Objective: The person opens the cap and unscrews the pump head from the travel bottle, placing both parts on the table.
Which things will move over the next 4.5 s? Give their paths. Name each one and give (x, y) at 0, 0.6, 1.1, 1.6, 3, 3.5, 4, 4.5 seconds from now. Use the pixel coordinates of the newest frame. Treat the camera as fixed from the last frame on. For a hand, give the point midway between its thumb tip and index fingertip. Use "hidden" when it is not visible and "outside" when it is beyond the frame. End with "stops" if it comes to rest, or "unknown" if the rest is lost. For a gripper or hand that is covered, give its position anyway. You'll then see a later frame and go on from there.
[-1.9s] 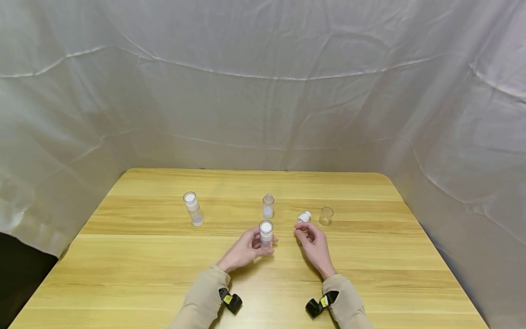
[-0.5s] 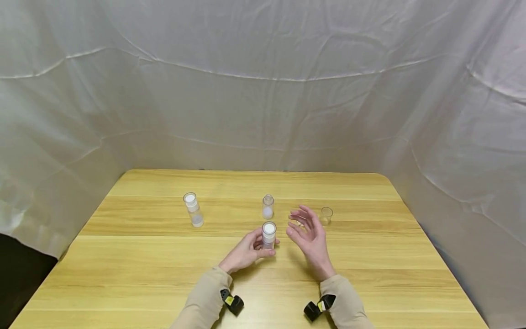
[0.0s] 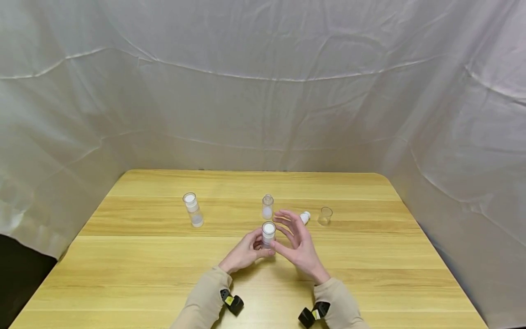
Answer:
clear plastic cap: (269, 229) (269, 230) (268, 230) (268, 230) (270, 226) (273, 223) (279, 219) (293, 214)
right hand: (277, 227) (267, 234) (267, 232) (268, 232) (270, 230) (272, 227) (277, 225) (290, 218)

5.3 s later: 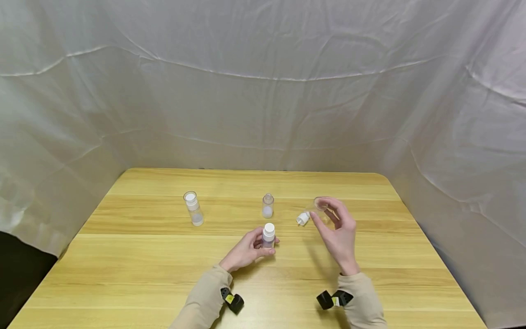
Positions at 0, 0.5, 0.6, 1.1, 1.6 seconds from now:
clear plastic cap: (321, 205) (331, 208) (332, 208) (338, 217) (334, 224)
right hand: (316, 208) (327, 210) (329, 211) (335, 219) (332, 226)

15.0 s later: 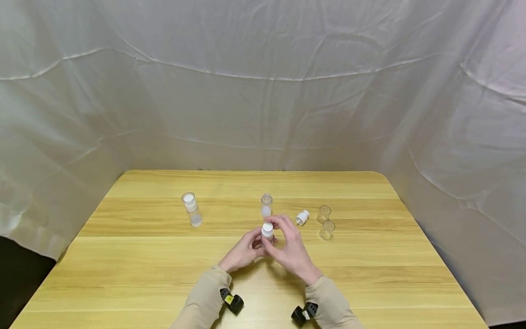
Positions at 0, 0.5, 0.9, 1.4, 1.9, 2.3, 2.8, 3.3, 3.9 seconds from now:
white pump head: (267, 230) (267, 230) (267, 230) (267, 230) (267, 229) (268, 228) (272, 222) (275, 218) (285, 218)
right hand: (265, 231) (264, 231) (265, 230) (266, 231) (267, 230) (268, 228) (273, 222) (277, 218) (285, 218)

